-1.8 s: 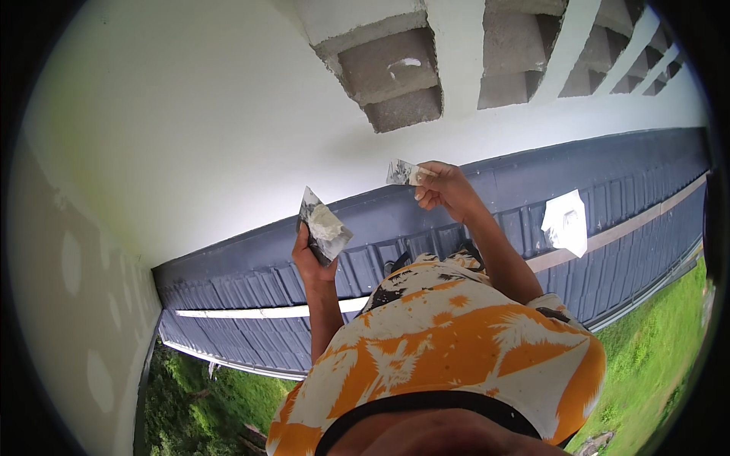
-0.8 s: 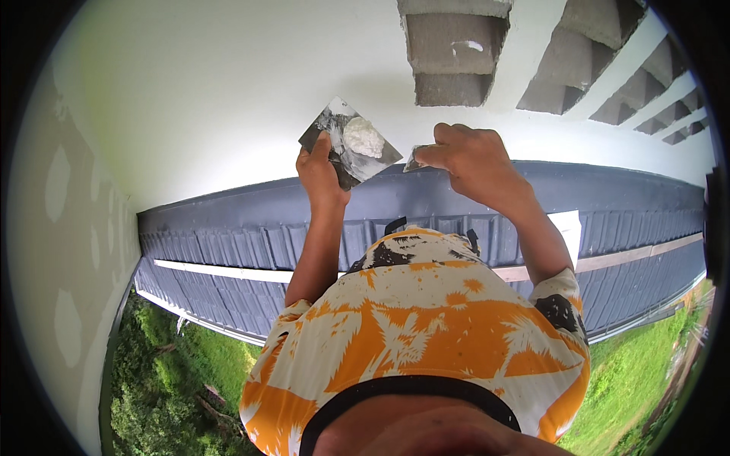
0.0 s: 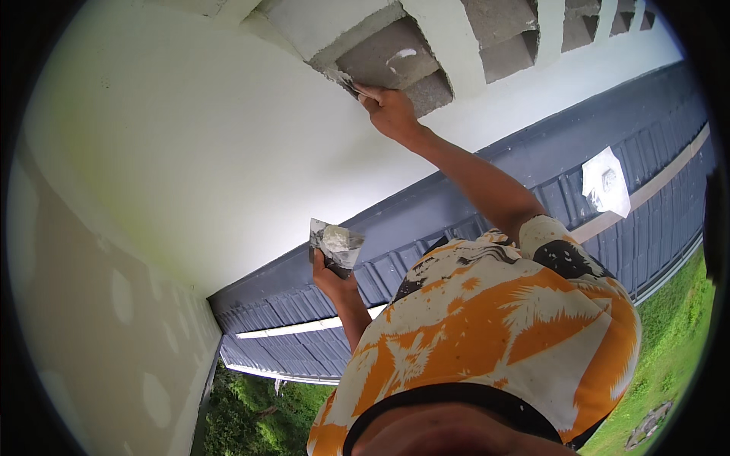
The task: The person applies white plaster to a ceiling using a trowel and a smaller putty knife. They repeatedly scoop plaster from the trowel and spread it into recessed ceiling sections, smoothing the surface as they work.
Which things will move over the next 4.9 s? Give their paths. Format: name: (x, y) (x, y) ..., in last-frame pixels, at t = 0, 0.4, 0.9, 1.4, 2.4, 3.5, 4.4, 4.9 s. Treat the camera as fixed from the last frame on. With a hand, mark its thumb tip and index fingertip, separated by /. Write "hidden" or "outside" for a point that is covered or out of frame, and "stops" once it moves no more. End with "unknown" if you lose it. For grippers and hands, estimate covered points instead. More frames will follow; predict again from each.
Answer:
wide flat trowel loaded with plaster: (335, 245) (333, 257) (334, 262) stops
small putty knife: (351, 87) (360, 85) (345, 72) (353, 43) (375, 88) (360, 79) (386, 76) (378, 59)
left hand: (316, 250)/(319, 237) (317, 262)/(320, 248) (318, 266)/(322, 253) (317, 264)/(322, 254) (311, 257)/(318, 247) (312, 264)/(319, 255) stops
right hand: (367, 97)/(358, 87) (374, 87)/(367, 80) (361, 76)/(348, 68) (366, 53)/(349, 44) (392, 97)/(377, 87) (375, 85)/(359, 79) (402, 83)/(389, 75) (395, 72)/(384, 62)

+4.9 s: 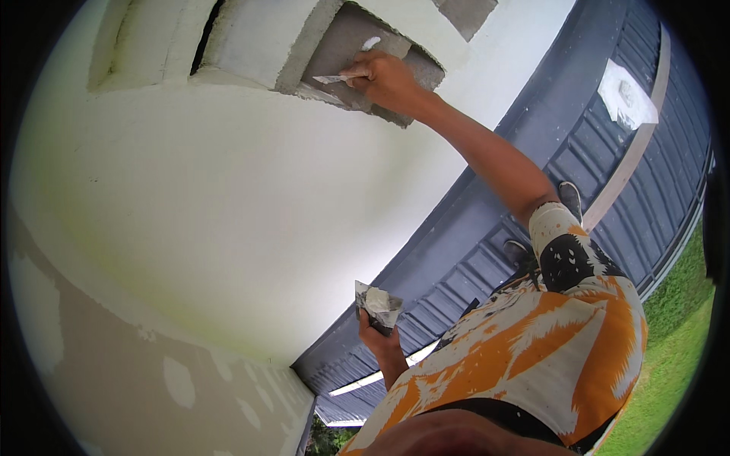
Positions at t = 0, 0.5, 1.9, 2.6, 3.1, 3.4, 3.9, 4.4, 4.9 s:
small putty knife: (333, 79) (320, 72) (338, 96) (321, 88) (313, 75) (328, 85) (355, 108) (308, 72) (329, 98)
right hand: (356, 84)/(341, 79) (345, 77)/(324, 73) (360, 92)/(338, 98) (338, 90)/(327, 88) (324, 80)/(313, 75) (342, 85)/(332, 82) (375, 107)/(357, 105) (319, 73)/(304, 72) (348, 101)/(330, 97)

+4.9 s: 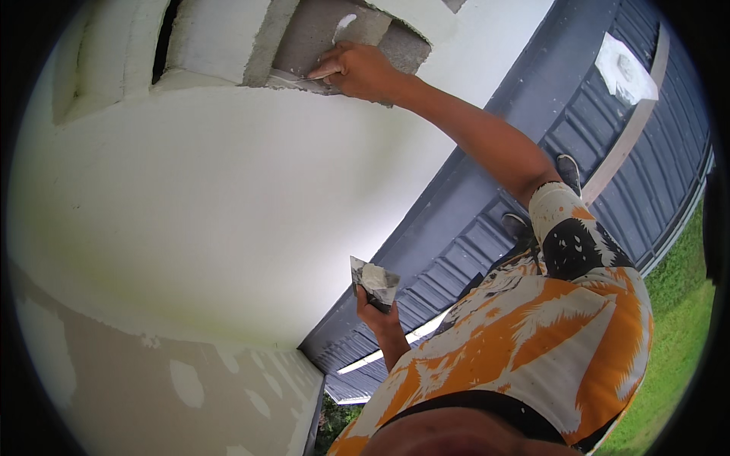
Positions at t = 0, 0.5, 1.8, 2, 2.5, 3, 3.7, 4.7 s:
small putty knife: (311, 78) (343, 105) (312, 51) (297, 58) (310, 65) (307, 62) (304, 61) (317, 64)
right hand: (331, 79)/(312, 76) (357, 111)/(340, 102) (330, 57)/(315, 51) (309, 61)/(294, 59) (338, 66)/(311, 61) (334, 62)/(306, 54) (321, 57)/(307, 52) (330, 65)/(319, 59)

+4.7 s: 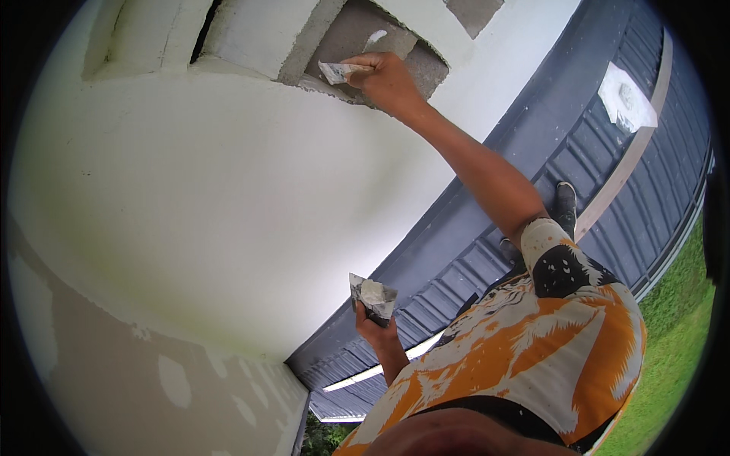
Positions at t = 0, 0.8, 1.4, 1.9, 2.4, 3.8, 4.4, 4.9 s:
small putty knife: (340, 72) (321, 74) (320, 71) (326, 72) (326, 78) (326, 107) (343, 86) (364, 80)
right hand: (353, 75)/(342, 68) (336, 75)/(327, 70) (337, 66)/(325, 63) (346, 73)/(328, 66) (336, 80)/(326, 76) (332, 127)/(318, 109) (361, 95)/(339, 88) (372, 85)/(364, 75)

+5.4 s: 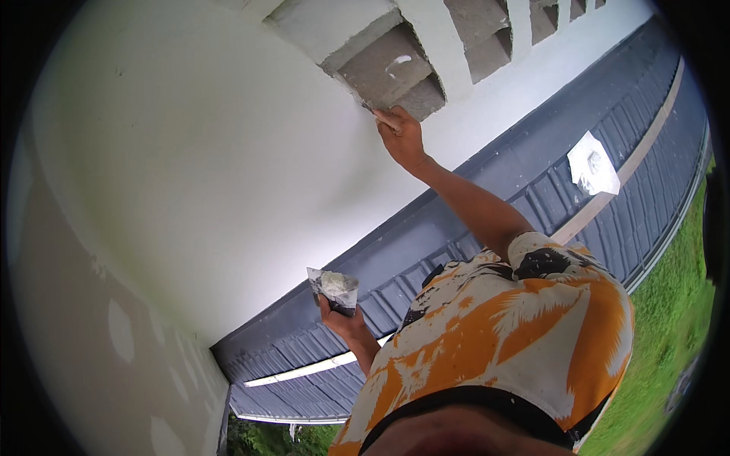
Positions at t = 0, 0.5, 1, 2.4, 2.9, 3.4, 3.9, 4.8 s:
small putty knife: (375, 114) (331, 73) (353, 93) (339, 97) (333, 95) (338, 88) (340, 86) (352, 117)
right hand: (381, 121)/(373, 111) (337, 77)/(328, 68) (362, 99)/(353, 91) (357, 107)/(347, 95) (354, 103)/(342, 93) (349, 92)/(339, 84) (352, 94)/(341, 87) (358, 137)/(352, 120)

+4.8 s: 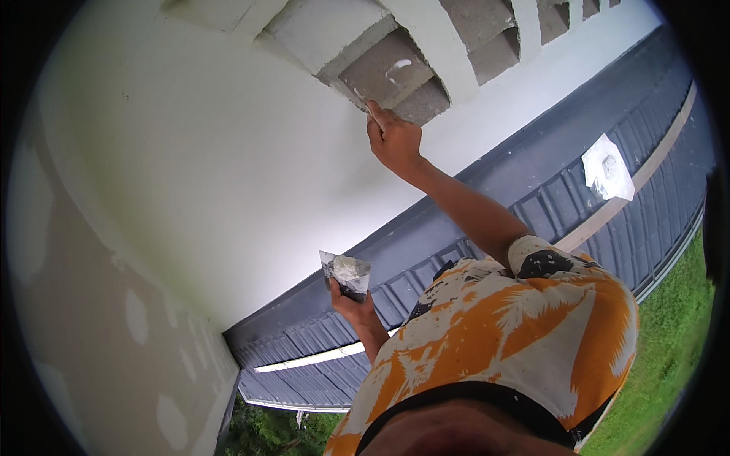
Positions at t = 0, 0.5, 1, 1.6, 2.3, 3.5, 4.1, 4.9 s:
small putty knife: (366, 101) (359, 92) (370, 106) (374, 93) (357, 87) (350, 82) (370, 77) (349, 84)
right hand: (372, 122)/(367, 105) (378, 107)/(367, 95) (379, 119)/(373, 105) (381, 96)/(387, 97) (363, 93)/(355, 87) (359, 86)/(355, 86) (378, 83)/(370, 84) (355, 89)/(351, 81)

